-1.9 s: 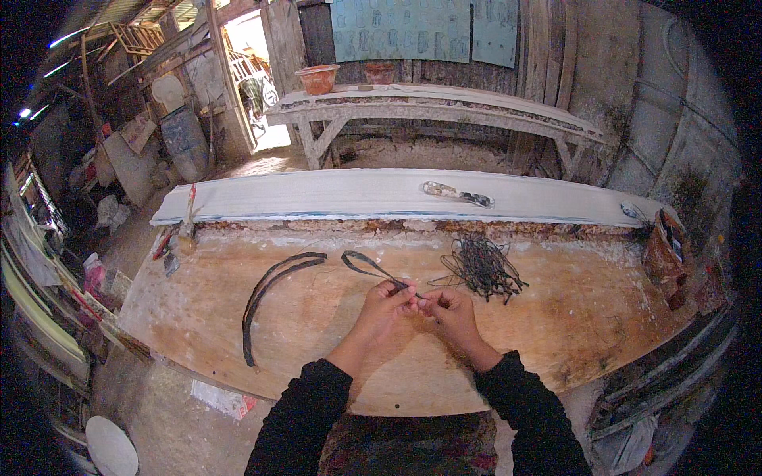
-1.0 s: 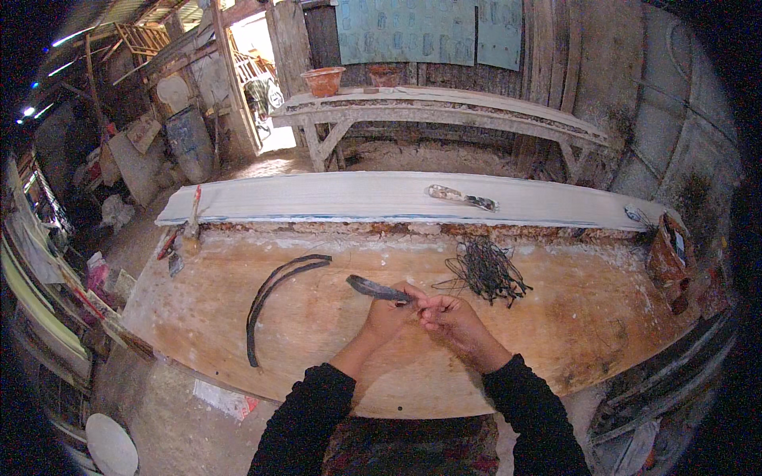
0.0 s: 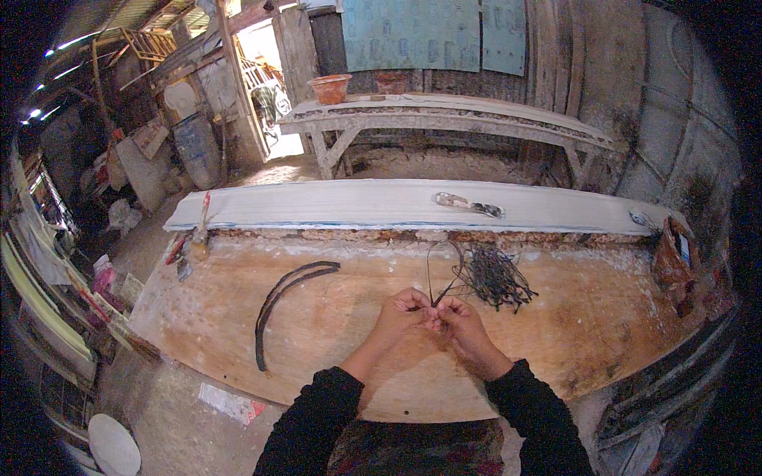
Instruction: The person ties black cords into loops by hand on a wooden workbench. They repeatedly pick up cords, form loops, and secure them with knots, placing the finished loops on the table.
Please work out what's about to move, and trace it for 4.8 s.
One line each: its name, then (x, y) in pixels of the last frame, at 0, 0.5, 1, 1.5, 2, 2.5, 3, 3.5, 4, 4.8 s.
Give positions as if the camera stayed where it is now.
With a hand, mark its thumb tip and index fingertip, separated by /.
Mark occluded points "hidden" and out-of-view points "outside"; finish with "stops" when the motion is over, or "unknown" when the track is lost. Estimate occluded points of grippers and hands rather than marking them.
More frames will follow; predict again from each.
black cord loop: (442, 276) (437, 279) (438, 274) (455, 310) (443, 278) (425, 303) (429, 304) (444, 289) (434, 312) (435, 303)
left hand: (432, 310)/(426, 307) (429, 304)/(426, 301) (431, 308)/(427, 304) (435, 320)/(431, 315) (428, 308)/(427, 301) (427, 308)/(424, 297) (427, 308)/(425, 298) (431, 314)/(434, 309) (431, 315)/(427, 307) (431, 309)/(422, 291)
right hand: (439, 307)/(436, 311) (438, 311)/(435, 303) (441, 306)/(438, 306) (439, 313)/(439, 312) (435, 324)/(440, 314) (427, 331)/(432, 314) (431, 319)/(435, 309) (439, 309)/(439, 310) stops

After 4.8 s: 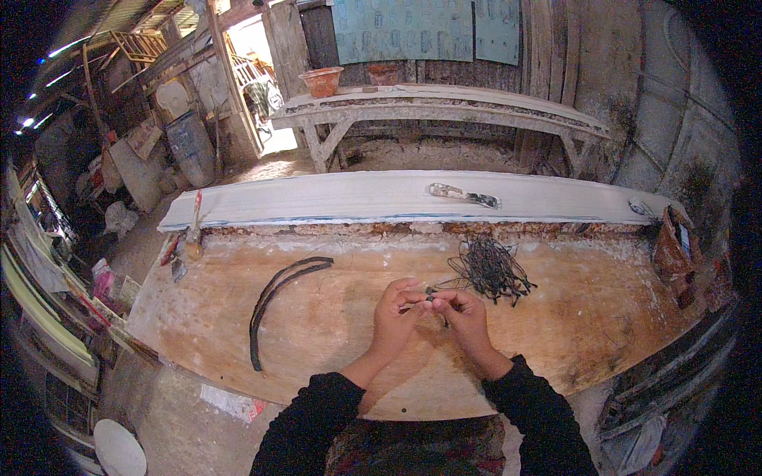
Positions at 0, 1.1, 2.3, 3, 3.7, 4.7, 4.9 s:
black cord loop: (431, 297) (434, 307) (424, 311) (426, 312) (428, 308) (419, 314) (425, 314)
left hand: (428, 304)/(418, 285) (430, 302)/(426, 292) (425, 301)/(423, 295) (424, 311)/(422, 311) (416, 309)/(415, 302) (405, 301)/(407, 297) (416, 303)/(415, 295)
right hand: (437, 301)/(433, 300) (435, 306)/(435, 306) (435, 303)/(429, 299) (431, 307)/(429, 308) (434, 305)/(431, 307) (423, 313)/(429, 318) (430, 306)/(431, 313)

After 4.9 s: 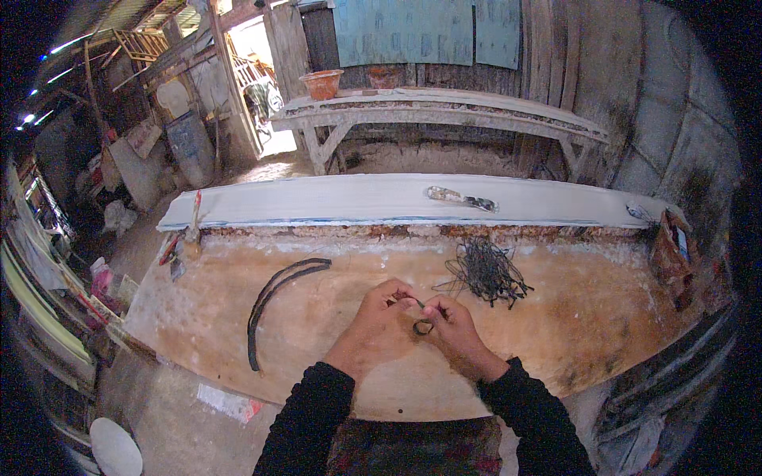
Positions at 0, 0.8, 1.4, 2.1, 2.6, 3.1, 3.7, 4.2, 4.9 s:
black cord loop: (421, 317) (432, 298) (405, 304) (448, 311) (391, 296) (404, 310) (439, 292) (394, 310) (450, 309)
left hand: (413, 305)/(412, 297) (415, 301)/(417, 291) (387, 290)/(388, 292) (439, 350)/(431, 349) (375, 274)/(372, 275) (392, 288)/(392, 286) (421, 313)/(414, 314) (378, 276)/(374, 279) (430, 343)/(431, 338)
right hand: (427, 308)/(428, 315) (457, 286)/(457, 288) (430, 311)/(419, 308) (452, 287)/(456, 280) (418, 325)/(416, 322) (415, 340)/(417, 338) (461, 279)/(462, 272) (412, 338)/(406, 333) (461, 286)/(463, 285)

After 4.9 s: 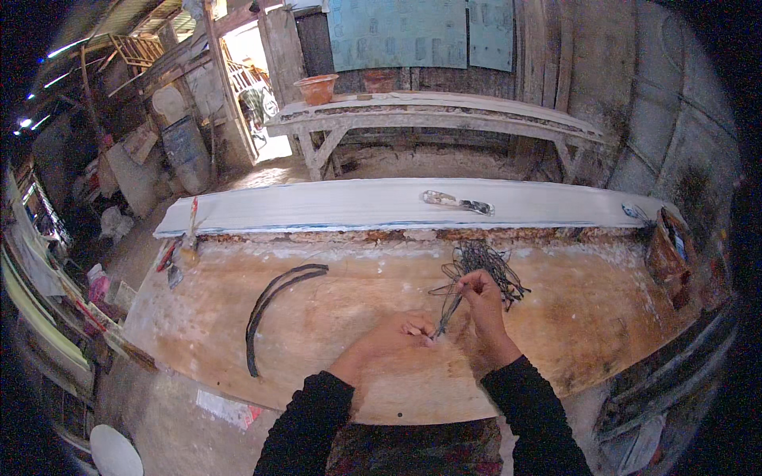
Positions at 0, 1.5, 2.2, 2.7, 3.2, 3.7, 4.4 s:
black cord loop: (449, 311) (417, 300) (441, 303) (388, 312) (413, 297) (450, 305) (394, 313)
left hand: (429, 344)/(430, 339) (401, 297)/(399, 294) (427, 327)/(421, 321) (375, 279)/(372, 278) (396, 291)/(393, 287) (433, 339)/(427, 332) (383, 283)/(379, 281)
right hand: (459, 287)/(461, 286) (428, 317)/(430, 312) (456, 281)/(456, 277) (404, 345)/(399, 340) (428, 315)/(429, 316) (459, 280)/(461, 278) (408, 344)/(408, 341)

